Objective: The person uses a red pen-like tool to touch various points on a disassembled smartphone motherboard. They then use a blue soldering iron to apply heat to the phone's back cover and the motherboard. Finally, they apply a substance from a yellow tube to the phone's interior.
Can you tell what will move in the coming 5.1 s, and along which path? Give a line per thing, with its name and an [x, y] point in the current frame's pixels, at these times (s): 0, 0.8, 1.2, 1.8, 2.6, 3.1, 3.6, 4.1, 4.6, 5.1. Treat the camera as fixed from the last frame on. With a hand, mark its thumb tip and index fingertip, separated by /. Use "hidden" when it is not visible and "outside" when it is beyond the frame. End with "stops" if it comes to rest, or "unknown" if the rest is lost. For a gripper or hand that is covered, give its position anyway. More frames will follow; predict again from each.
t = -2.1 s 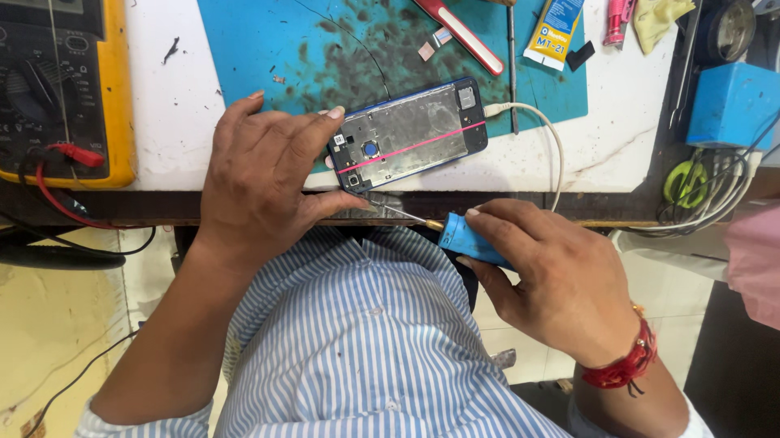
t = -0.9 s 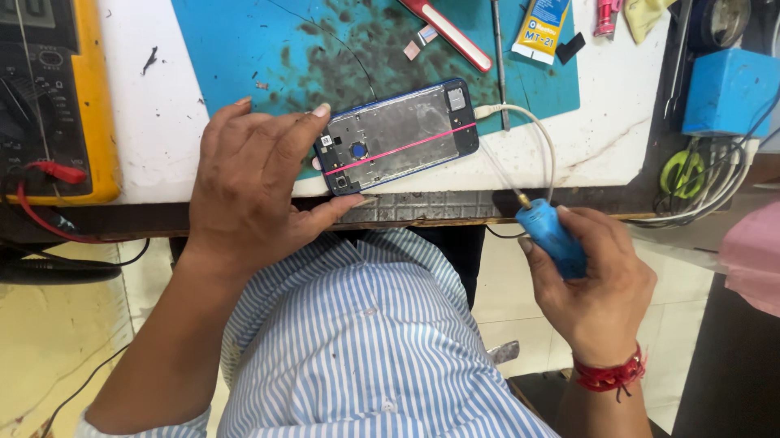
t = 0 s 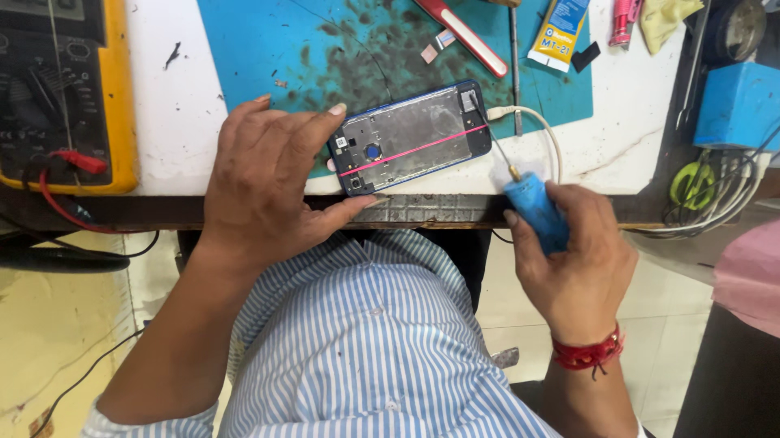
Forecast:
blue handheld tool with metal rod: [536, 209] [458, 206] [576, 154] outside outside outside [492, 222] [483, 229] [489, 231] [481, 239]
blue and black phone back cover: hidden hidden hidden hidden outside [739, 36] [342, 188] [344, 181] [345, 181] [342, 176]
left hand: [369, 201]/[334, 109] [367, 198]/[334, 106] [357, 182]/[327, 102] [352, 186]/[325, 106] [353, 185]/[325, 105] [371, 201]/[348, 115] [349, 181]/[368, 174] [340, 176]/[361, 179] [342, 174]/[363, 175] [337, 171]/[356, 171]
right hand: [515, 217]/[550, 193] [445, 221]/[472, 183] [543, 162]/[588, 138] outside outside outside [460, 235]/[500, 190] [467, 236]/[494, 204] [468, 239]/[498, 210] [461, 249]/[489, 219]

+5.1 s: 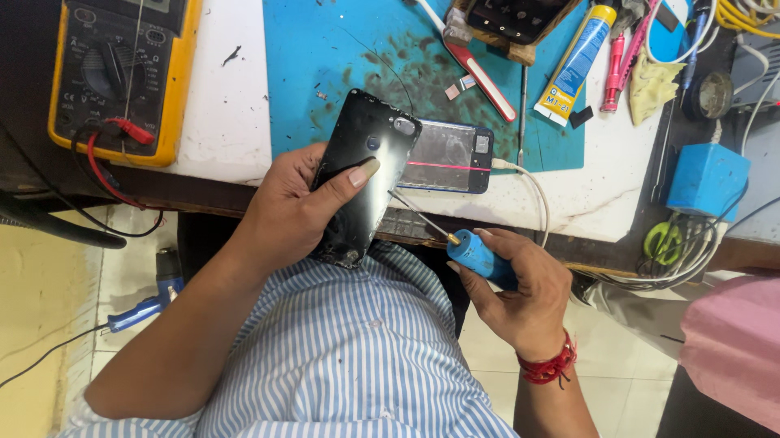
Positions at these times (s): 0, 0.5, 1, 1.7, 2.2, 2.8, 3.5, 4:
blue handheld tool with metal rod: [477, 255] [471, 260] [459, 267] [448, 267] [442, 273] [422, 283] [434, 264] [421, 272]
blue and black phone back cover: [364, 178] [362, 175] [358, 169] [344, 156] [342, 154] [327, 144] [298, 144] [291, 142]
left hand: [363, 172]/[377, 176] [360, 169]/[376, 175] [357, 163]/[374, 165] [345, 142]/[363, 139] [343, 141]/[362, 132] [321, 120]/[347, 116] [247, 112]/[345, 102] [196, 120]/[333, 109]
right hand: [457, 263]/[486, 238] [452, 268]/[480, 241] [440, 278]/[467, 249] [430, 274]/[454, 249] [424, 284]/[447, 253] [410, 295]/[432, 263] [414, 271]/[445, 247] [399, 282]/[427, 252]

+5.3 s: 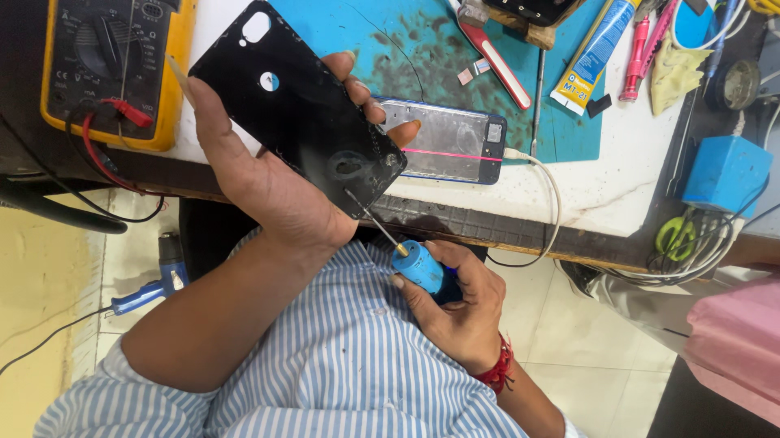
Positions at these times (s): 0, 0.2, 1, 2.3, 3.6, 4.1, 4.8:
blue handheld tool with metal rod: [420, 268] [417, 269] [412, 262] [431, 272] [427, 276] [435, 298] [465, 215]
blue and black phone back cover: [297, 111] [298, 110] [334, 127] [357, 148] [366, 168] [356, 170] [411, 180]
left hand: [177, 99]/[342, 77] [176, 102]/[343, 77] [204, 114]/[385, 107] [258, 92]/[403, 136] [266, 98]/[411, 121] [244, 99]/[400, 121] [349, 148]/[436, 91]
right hand: [399, 281]/[429, 248] [396, 282]/[426, 248] [389, 276]/[422, 242] [411, 284]/[442, 255] [414, 288]/[439, 255] [417, 308]/[441, 277] [443, 220]/[481, 197]

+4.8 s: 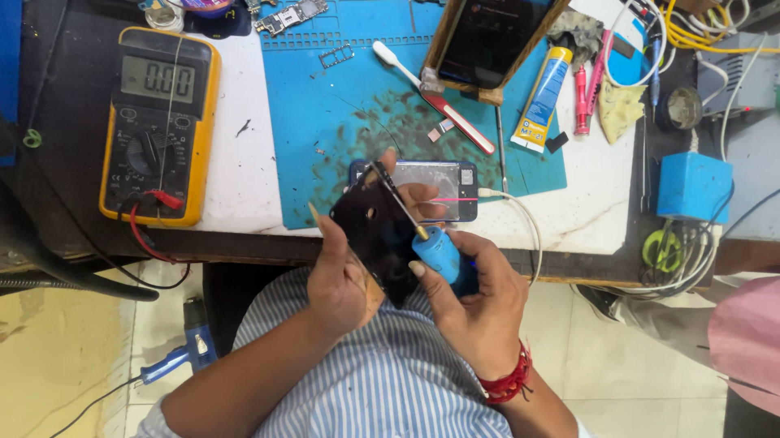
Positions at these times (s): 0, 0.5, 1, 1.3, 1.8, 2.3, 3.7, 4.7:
blue handheld tool with metal rod: [440, 255] [445, 256] [431, 262] [428, 267] [419, 276] [412, 284] [428, 275] [426, 279]
right hand: [421, 262]/[452, 238] [426, 261]/[457, 238] [413, 269]/[442, 246] [409, 274]/[439, 249] [400, 286]/[430, 257] [392, 297]/[421, 264] [408, 283]/[439, 257] [405, 289]/[437, 260]

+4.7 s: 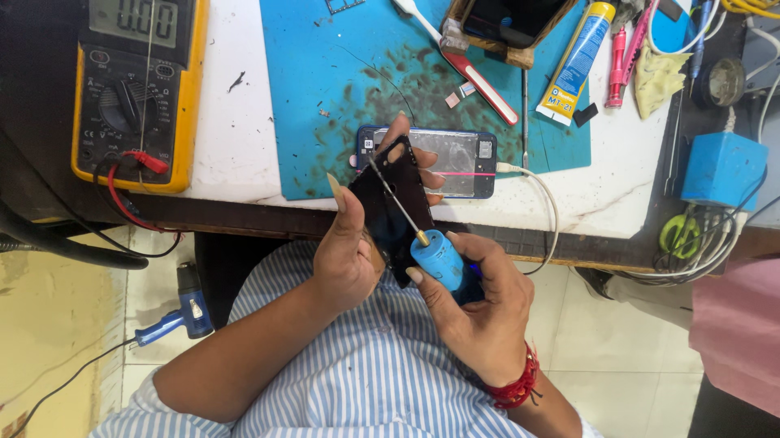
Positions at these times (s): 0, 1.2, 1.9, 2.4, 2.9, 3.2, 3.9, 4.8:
blue handheld tool with metal rod: [439, 260] [434, 263] [434, 264] [431, 264] [427, 266] [431, 259] [427, 259] [644, 121]
blue and black phone back cover: [391, 207] [394, 206] [395, 206] [394, 206] [397, 206] [397, 208] [396, 206] [390, 224]
left hand: [335, 194]/[400, 124] [335, 191]/[401, 125] [339, 193]/[405, 125] [338, 192]/[404, 124] [339, 189]/[410, 128] [339, 192]/[410, 131] [340, 194]/[409, 128] [379, 173]/[394, 170]
right hand: [415, 270]/[452, 241] [411, 275]/[445, 246] [410, 277]/[441, 247] [408, 278]/[439, 245] [405, 281]/[436, 248] [409, 275]/[442, 245] [402, 278]/[435, 246] [509, 165]/[521, 143]

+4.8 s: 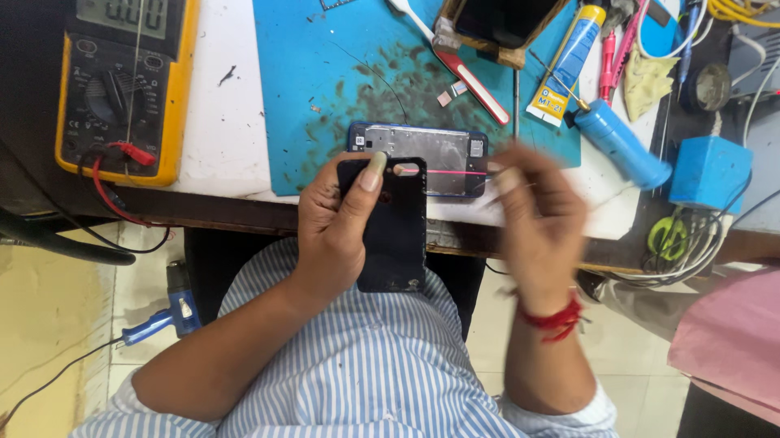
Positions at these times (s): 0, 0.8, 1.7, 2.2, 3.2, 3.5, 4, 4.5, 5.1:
blue and black phone back cover: [385, 224] [157, 118] [261, 127] [299, 21] [298, 41] stops
yellow and blue glue tube: [567, 66] [567, 66] [567, 66] [567, 58] [397, 226] [451, 191] [391, 148] [350, 175] [400, 125]
left hand: [374, 173]/[390, 170] [240, 97]/[249, 94] [307, 183]/[274, 226] [318, 77]/[317, 21] [316, 186]/[328, 185] [207, 131]/[233, 141] [344, 178]/[320, 183] [365, 199]/[320, 194] [367, 199]/[324, 191]
right hand: [503, 166]/[515, 145] [389, 280]/[390, 284] [487, 202]/[477, 210] [566, 34]/[605, 29] [408, 263]/[409, 230] [452, 217]/[471, 186] [407, 161]/[420, 132] [391, 199]/[381, 171] [417, 128]/[428, 112]

